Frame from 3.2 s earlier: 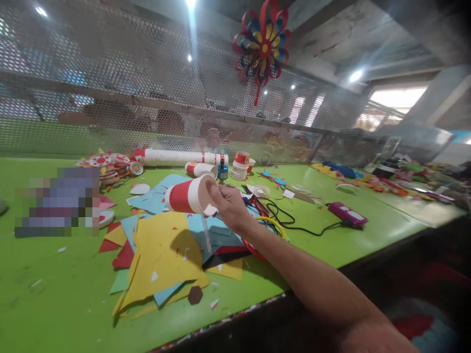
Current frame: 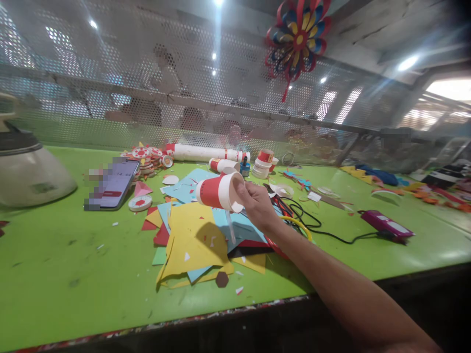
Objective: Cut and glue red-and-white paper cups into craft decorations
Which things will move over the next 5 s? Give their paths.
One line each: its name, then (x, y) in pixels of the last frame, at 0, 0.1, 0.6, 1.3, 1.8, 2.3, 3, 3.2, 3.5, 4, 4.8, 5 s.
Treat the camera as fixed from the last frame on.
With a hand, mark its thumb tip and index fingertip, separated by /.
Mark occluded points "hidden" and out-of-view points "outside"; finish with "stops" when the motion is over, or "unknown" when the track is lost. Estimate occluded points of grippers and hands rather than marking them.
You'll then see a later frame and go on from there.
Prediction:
red-and-white paper cup: (219, 191) (219, 191) (218, 192) (219, 191) (223, 190) (222, 192) (206, 181) (205, 179) (199, 172) (184, 160) stops
scissors with red and yellow handles: (287, 225) (287, 225) (287, 225) (287, 225) (287, 225) (287, 225) (271, 227) (269, 228) (269, 227) (283, 229) (215, 225) (216, 226)
right hand: (233, 181)/(234, 202) (233, 181)/(234, 202) (235, 180)/(234, 201) (230, 184)/(226, 192) (228, 188)/(226, 191) (231, 190)/(228, 184) (279, 228)/(277, 228) (287, 237)/(271, 223) (278, 236)/(263, 211) (281, 240)/(265, 221) (209, 228)/(206, 233) (209, 230)/(206, 235)

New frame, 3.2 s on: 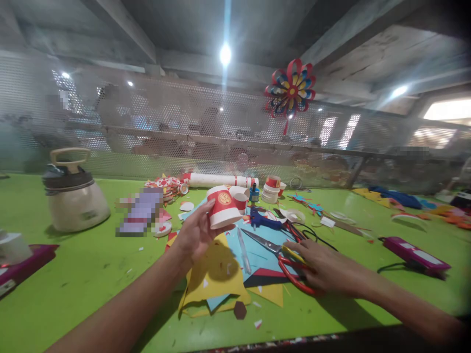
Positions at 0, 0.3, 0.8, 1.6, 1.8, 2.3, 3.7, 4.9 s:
red-and-white paper cup: (223, 207) (219, 201) (208, 192) (207, 194) (207, 194) (208, 195) (212, 198) (217, 204)
scissors with red and yellow handles: (283, 255) (284, 254) (296, 254) (237, 247) (237, 248) (236, 249) (239, 251) (242, 250)
left hand: (216, 202)/(225, 201) (211, 196)/(220, 192) (201, 186)/(208, 183) (196, 186)/(206, 182) (196, 186)/(208, 183) (199, 188)/(208, 184) (202, 190)/(211, 187) (209, 194)/(216, 190)
right hand: (303, 265)/(285, 250) (294, 264)/(276, 237) (296, 265)/(279, 247) (231, 250)/(226, 257) (231, 252)/(226, 258) (231, 253)/(226, 262) (232, 253)/(222, 255) (233, 250)/(227, 258)

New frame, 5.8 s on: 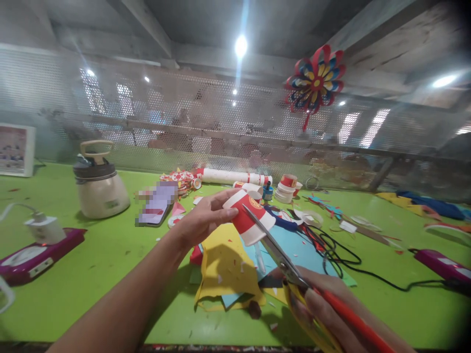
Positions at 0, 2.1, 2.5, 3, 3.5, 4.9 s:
red-and-white paper cup: (248, 216) (249, 216) (249, 206) (252, 209) (254, 210) (260, 205)
scissors with red and yellow handles: (296, 277) (347, 296) (305, 277) (294, 263) (293, 262) (300, 276)
left hand: (238, 212)/(250, 191) (240, 219)/(246, 198) (248, 216)/(243, 198) (248, 219)/(245, 197) (255, 219)/(244, 200) (255, 215)/(249, 197)
right hand: (304, 293)/(272, 280) (347, 313)/(328, 296) (314, 293)/(294, 264) (309, 277)/(291, 247) (304, 279)/(286, 247) (295, 283)/(278, 272)

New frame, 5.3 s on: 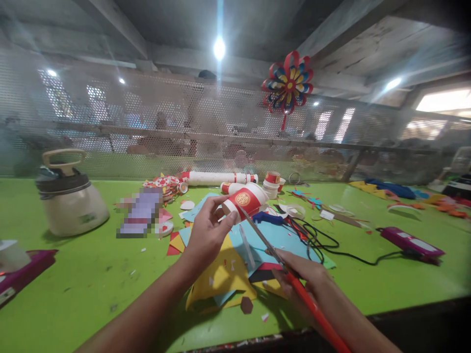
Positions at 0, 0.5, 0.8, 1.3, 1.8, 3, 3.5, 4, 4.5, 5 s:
red-and-white paper cup: (245, 203) (246, 202) (251, 204) (250, 203) (250, 204) (251, 207) stops
left hand: (239, 212)/(232, 201) (238, 212)/(232, 198) (240, 211)/(236, 204) (240, 210)/(234, 203) (244, 215)/(237, 203) (241, 212)/(239, 210) (242, 215)/(239, 210) (246, 219)/(242, 207) stops
right hand: (279, 271)/(261, 257) (279, 275)/(269, 274) (278, 274)/(261, 260) (276, 274)/(263, 267) (278, 275)/(265, 268) (281, 277)/(262, 257) (288, 284)/(265, 261) (282, 277)/(263, 259) (284, 280)/(265, 266) (285, 284)/(266, 261)

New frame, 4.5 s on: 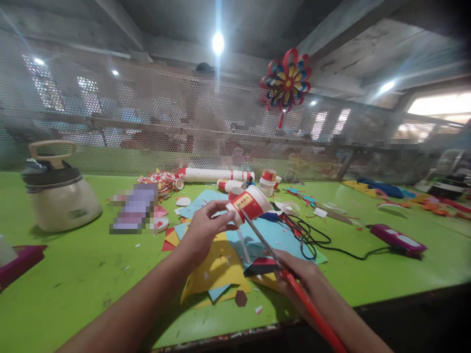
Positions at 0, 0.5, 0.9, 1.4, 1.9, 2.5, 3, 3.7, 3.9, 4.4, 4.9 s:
right hand: (278, 274)/(260, 261) (279, 278)/(261, 256) (279, 273)/(260, 251) (281, 277)/(261, 257) (281, 274)/(262, 249) (280, 272)/(263, 248) (280, 272)/(260, 251) (279, 275)/(261, 249) (281, 278)/(262, 253) (279, 275)/(261, 252) (283, 279)/(263, 257)

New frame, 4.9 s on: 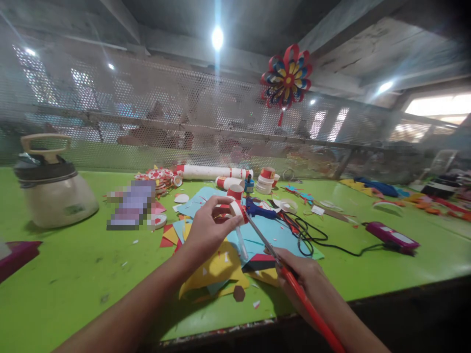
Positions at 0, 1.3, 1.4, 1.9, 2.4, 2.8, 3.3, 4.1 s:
scissors with red and yellow handles: (277, 258) (257, 216) (256, 218) (253, 226) (251, 231) (254, 232) (255, 239) (254, 242)
paper cup base piece: (238, 211) (211, 187) (212, 189) (211, 196) (210, 196) (213, 199) (214, 203) (212, 203)
left hand: (243, 215)/(234, 205) (219, 190)/(207, 177) (222, 193)/(212, 181) (219, 201)/(213, 188) (216, 198)/(210, 187) (218, 199)/(215, 191) stops
right hand: (280, 275)/(262, 253) (246, 229)/(245, 217) (248, 235)/(247, 218) (246, 243)/(243, 222) (244, 242)/(242, 231) (250, 243)/(247, 232) (249, 248)/(247, 240) (256, 251)/(245, 240)

